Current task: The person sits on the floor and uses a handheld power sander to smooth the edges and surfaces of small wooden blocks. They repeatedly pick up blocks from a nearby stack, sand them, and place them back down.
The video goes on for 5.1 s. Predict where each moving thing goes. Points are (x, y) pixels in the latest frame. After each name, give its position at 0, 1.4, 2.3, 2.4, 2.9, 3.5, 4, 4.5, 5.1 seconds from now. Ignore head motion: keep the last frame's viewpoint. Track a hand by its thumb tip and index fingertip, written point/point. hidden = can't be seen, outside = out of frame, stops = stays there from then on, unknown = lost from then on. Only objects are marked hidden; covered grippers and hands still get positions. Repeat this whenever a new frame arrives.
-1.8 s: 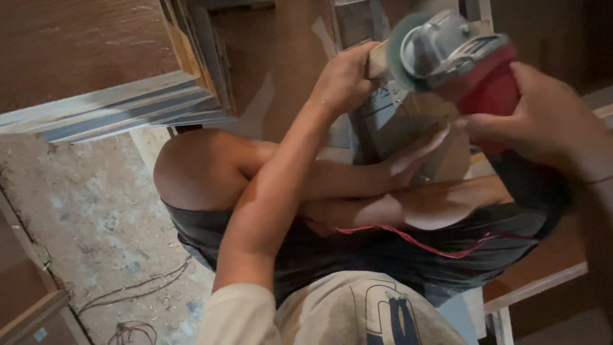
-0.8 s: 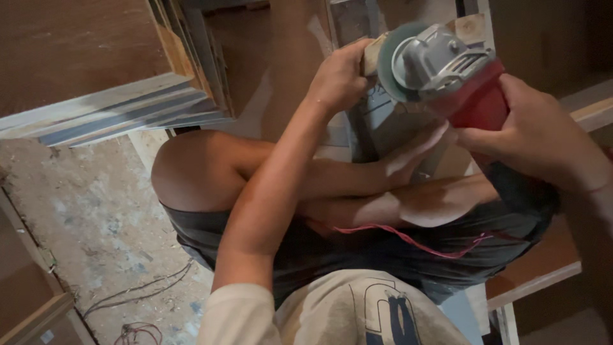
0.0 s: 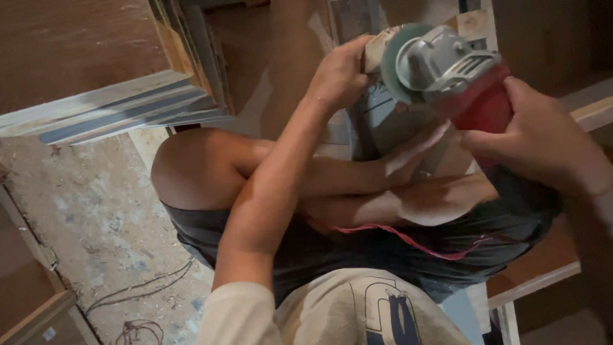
red angle grinder sander: (479, 107) (503, 99) (538, 102) (560, 118) (523, 131) (549, 157) (558, 186) (558, 186) (551, 181)
gray-faced wooden block: (421, 44) (410, 51) (421, 61) (422, 59) (421, 63) (420, 58) (413, 59) (453, 80) (505, 59)
left hand: (374, 73)/(384, 42) (380, 79)/(386, 47) (376, 80)/(384, 51) (376, 81)/(384, 50) (379, 86)/(386, 53) (379, 86)/(377, 44) (371, 86)/(360, 10) (424, 83)/outside (442, 74)/(452, 29)
right hand: (466, 143)/(485, 100) (476, 130)/(508, 88) (505, 128)/(537, 95) (525, 131)/(550, 105) (498, 147)/(521, 115) (545, 159)/(541, 144) (568, 175)/(546, 155) (573, 185)/(553, 167) (561, 178)/(542, 162)

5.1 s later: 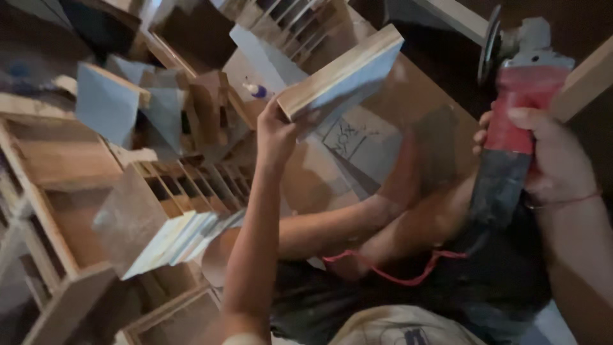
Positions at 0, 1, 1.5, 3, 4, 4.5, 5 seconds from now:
red angle grinder sander: (515, 120) (500, 111) (492, 102) (486, 110) hidden hidden hidden
gray-faced wooden block: (343, 79) (189, 21) outside outside stops
gray-faced wooden block: (108, 103) (108, 103) (108, 103) (108, 103) (108, 103) (125, 109) (125, 105)
left hand: (316, 116)/(303, 88) (210, 101)/(212, 84) outside outside (112, 56)/(119, 48) (146, 110)/(153, 113) (144, 101)/(147, 100)
right hand: (515, 113)/(496, 107) (499, 98)/(483, 97) (492, 97)/(477, 98) (488, 102)/(472, 99) unknown

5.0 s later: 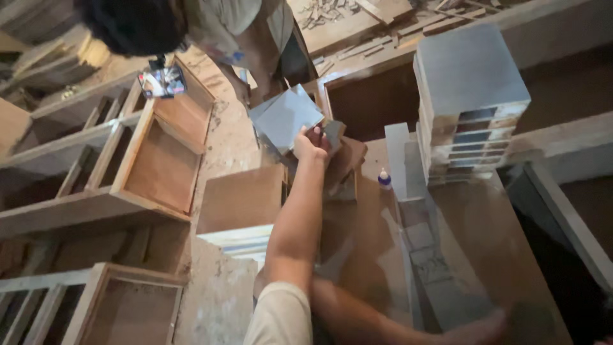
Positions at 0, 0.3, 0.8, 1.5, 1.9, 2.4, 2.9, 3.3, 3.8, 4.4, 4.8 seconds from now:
red angle grinder sander: hidden hidden hidden outside outside outside (469, 338) (468, 334) (536, 342) outside (468, 324)
gray-faced wooden block: (289, 121) (316, 139) (316, 139) (406, 240) (466, 243) (463, 265) (458, 266) (460, 266) (458, 271) (457, 268) (463, 268)
left hand: (304, 128)/(306, 129) (326, 151)/(340, 150) (334, 147)/(336, 150) (378, 267)/(387, 264) (422, 272)/(420, 270) (417, 279)/(420, 274) (420, 284)/(429, 275) (415, 274)/(428, 276) (416, 285)/(417, 274) (410, 280)/(416, 280) (416, 290)/(420, 282)

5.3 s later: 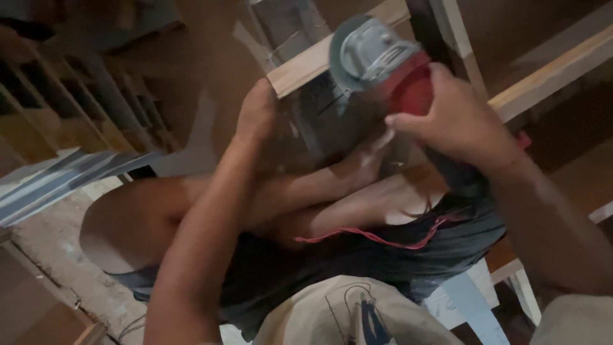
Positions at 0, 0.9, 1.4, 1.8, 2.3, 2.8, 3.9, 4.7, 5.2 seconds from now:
red angle grinder sander: (412, 94) (374, 121) (453, 79) (401, 107) (440, 84) (458, 82) (385, 99) (365, 108) (393, 88)
left hand: (285, 89)/(294, 83) (295, 104)/(297, 84) (296, 101)/(299, 86) (303, 98)/(300, 93) (295, 97)/(296, 81) (294, 97)/(293, 84) (300, 92)/(296, 79) (294, 101)/(297, 81) (288, 93)/(288, 79)
right hand: (392, 122)/(422, 81) (369, 151)/(387, 110) (432, 106)/(466, 69) (393, 139)/(414, 100) (426, 114)/(457, 78) (439, 109)/(465, 64) (378, 132)/(399, 86) (362, 139)/(379, 97) (381, 123)/(407, 79)

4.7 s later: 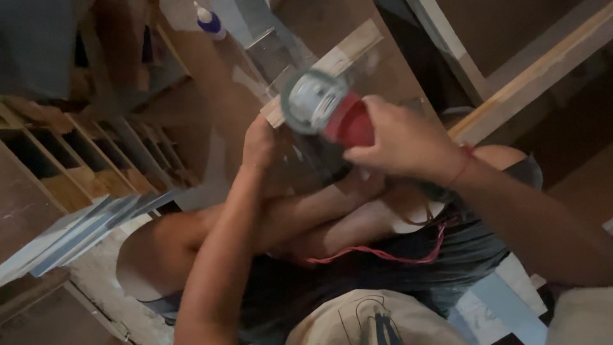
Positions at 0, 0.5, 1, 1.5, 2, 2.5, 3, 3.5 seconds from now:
red angle grinder sander: (351, 125) (376, 103) (377, 97) (333, 145) (424, 85) (381, 111) (378, 121) (334, 150)
left hand: (289, 124)/(290, 105) (283, 118)/(283, 105) (280, 115)/(281, 103) (278, 112)/(282, 102) (285, 111)/(281, 96) (283, 113)/(281, 98) (284, 114)/(281, 99) (283, 120)/(281, 110)
right hand: (350, 154)/(364, 113) (369, 137)/(390, 93) (367, 133)/(386, 95) (331, 175)/(343, 127) (399, 112)/(424, 61) (372, 140)/(394, 101) (366, 150)/(386, 112) (333, 177)/(347, 138)

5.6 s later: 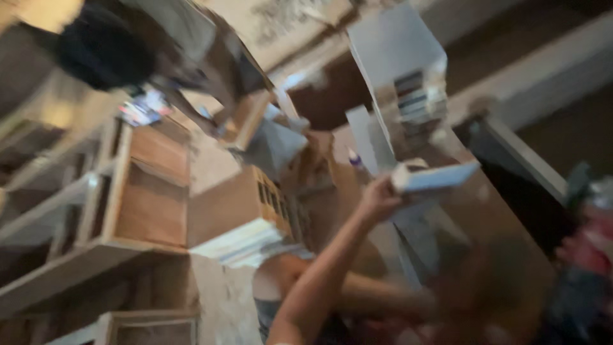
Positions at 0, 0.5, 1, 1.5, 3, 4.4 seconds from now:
red angle grinder sander: (584, 254) (510, 258) (410, 241) (477, 230) (546, 246) (489, 229)
gray-faced wooden block: (436, 182) (415, 204) (409, 198) (403, 205) (431, 192) (420, 203)
left hand: (413, 198)/(411, 176) (393, 218)/(395, 198) (389, 210)/(393, 197) (386, 218)/(389, 201) (396, 215)/(398, 205) (393, 220)/(394, 212)
right hand: (587, 247)/(586, 249) (491, 265)/(505, 241) (399, 262)/(419, 232) (458, 248)/(485, 221) (533, 249)/(537, 241) (469, 240)/(488, 220)

